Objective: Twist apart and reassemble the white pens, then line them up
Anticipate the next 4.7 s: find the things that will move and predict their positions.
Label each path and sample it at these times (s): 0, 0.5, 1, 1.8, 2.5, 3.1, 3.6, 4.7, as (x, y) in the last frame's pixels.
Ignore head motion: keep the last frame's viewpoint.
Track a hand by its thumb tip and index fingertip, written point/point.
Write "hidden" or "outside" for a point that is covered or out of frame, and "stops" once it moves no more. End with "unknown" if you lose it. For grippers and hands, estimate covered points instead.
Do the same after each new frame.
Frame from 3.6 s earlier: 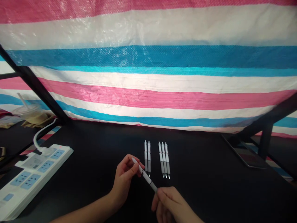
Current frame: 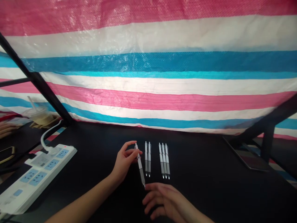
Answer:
white pen with gray grip: (140, 165) (144, 157) stops
white pen with gray grip: (161, 160) (161, 160) (161, 159) (160, 169) (147, 178) (147, 178) (144, 184) (145, 180)
left hand: (140, 149)/(137, 143) (145, 154)/(143, 147) (144, 167)/(145, 165) (138, 160)/(138, 156) (135, 163)/(134, 172) (136, 164)/(135, 171) (135, 165)/(135, 169) (132, 164)/(132, 167)
right hand: (158, 184)/(146, 188) (158, 188)/(152, 191) (163, 181)/(155, 172) (174, 175)/(177, 177) (160, 176)/(153, 199) (154, 184)/(153, 190) (154, 187)/(156, 196) (155, 187)/(157, 195)

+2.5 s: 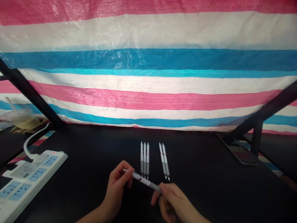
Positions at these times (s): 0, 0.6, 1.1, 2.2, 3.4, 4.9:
white pen with gray grip: (146, 182) (146, 182) (142, 189) (143, 184) (137, 176) (144, 181)
left hand: (132, 167)/(132, 176) (133, 168)/(132, 175) (132, 169)/(132, 173) (129, 168)/(129, 171) (119, 159)/(120, 164) (133, 171)/(131, 178)
right hand: (159, 179)/(152, 203) (153, 188)/(152, 194) (152, 191)/(155, 200) (154, 192)/(156, 199) (156, 194)/(162, 192) (153, 190)/(156, 194)

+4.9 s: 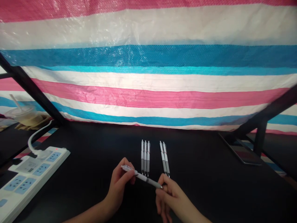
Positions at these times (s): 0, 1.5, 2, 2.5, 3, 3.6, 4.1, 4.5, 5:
white pen with gray grip: (144, 178) (143, 178) (146, 175) (140, 175) (140, 174) (138, 171) (138, 171) (137, 170) (140, 157)
left hand: (134, 168)/(132, 175) (135, 168)/(134, 173) (139, 165)/(140, 165) (140, 160)/(136, 150) (139, 158)/(135, 149) (136, 154)/(131, 148) (135, 154)/(130, 147) (135, 153)/(130, 147) (142, 145)/(139, 139)
right hand: (153, 187)/(156, 191) (154, 184)/(155, 197) (156, 181)/(155, 201) (156, 193)/(143, 187) (157, 194)/(144, 187) (157, 196)/(144, 185) (158, 195)/(144, 186) (158, 198)/(144, 187) (157, 206)/(146, 198)

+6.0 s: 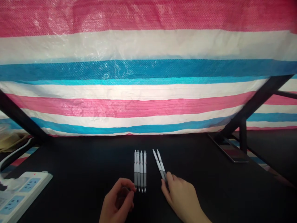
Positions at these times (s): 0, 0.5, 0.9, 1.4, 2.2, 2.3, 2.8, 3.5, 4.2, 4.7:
white pen with gray grip: (160, 168) (156, 170) (140, 196) (139, 202) (136, 202) (136, 201) (135, 201) (137, 198) (137, 193) (140, 196)
left hand: (134, 187)/(134, 190) (123, 178)/(124, 174) (126, 179)/(129, 180) (126, 182)/(122, 194) (122, 182)/(117, 196) (121, 182)/(117, 196) (121, 181)/(116, 195) (116, 177)/(114, 190) (111, 174)/(111, 187) (122, 180)/(118, 193)
right hand: (165, 179)/(168, 185) (166, 178)/(169, 189) (152, 199)/outside (147, 207)/outside (150, 199)/(152, 218) (149, 204)/(154, 216) (150, 202)/(156, 216) (157, 205)/(164, 205) (161, 200)/(168, 201) (154, 201)/(162, 203)

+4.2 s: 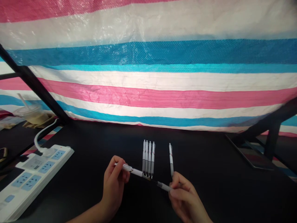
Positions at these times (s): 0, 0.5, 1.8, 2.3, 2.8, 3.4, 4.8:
white pen with gray grip: (146, 177) (149, 180) (146, 184) (146, 181) (143, 178) (142, 176) (141, 168)
left hand: (123, 157)/(122, 168) (132, 164)/(129, 174) (135, 170)/(131, 178) (142, 173)/(141, 171) (142, 165)/(138, 153) (141, 163)/(136, 151) (144, 153)/(140, 142)
right hand: (169, 187)/(175, 190) (163, 187)/(170, 190) (160, 189)/(160, 198) (157, 189)/(153, 207) (162, 210)/(147, 188) (161, 209)/(146, 188) (161, 208)/(147, 191)

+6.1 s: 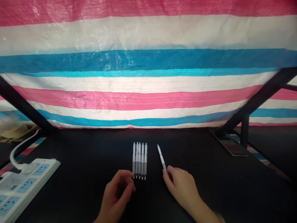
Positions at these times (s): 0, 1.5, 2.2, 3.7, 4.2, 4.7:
white pen with gray grip: (163, 163) (142, 188) (141, 188) (146, 182) (142, 185) (140, 184)
left hand: (132, 181)/(134, 177) (129, 184)/(127, 191) (129, 184)/(127, 191) (126, 180)/(125, 186) (131, 182)/(128, 188) (130, 180)/(128, 185)
right hand: (165, 168)/(170, 181) (157, 183)/(161, 198) (158, 180)/(161, 197) (173, 174)/(175, 178) (158, 183)/(157, 182) (155, 183)/(157, 190)

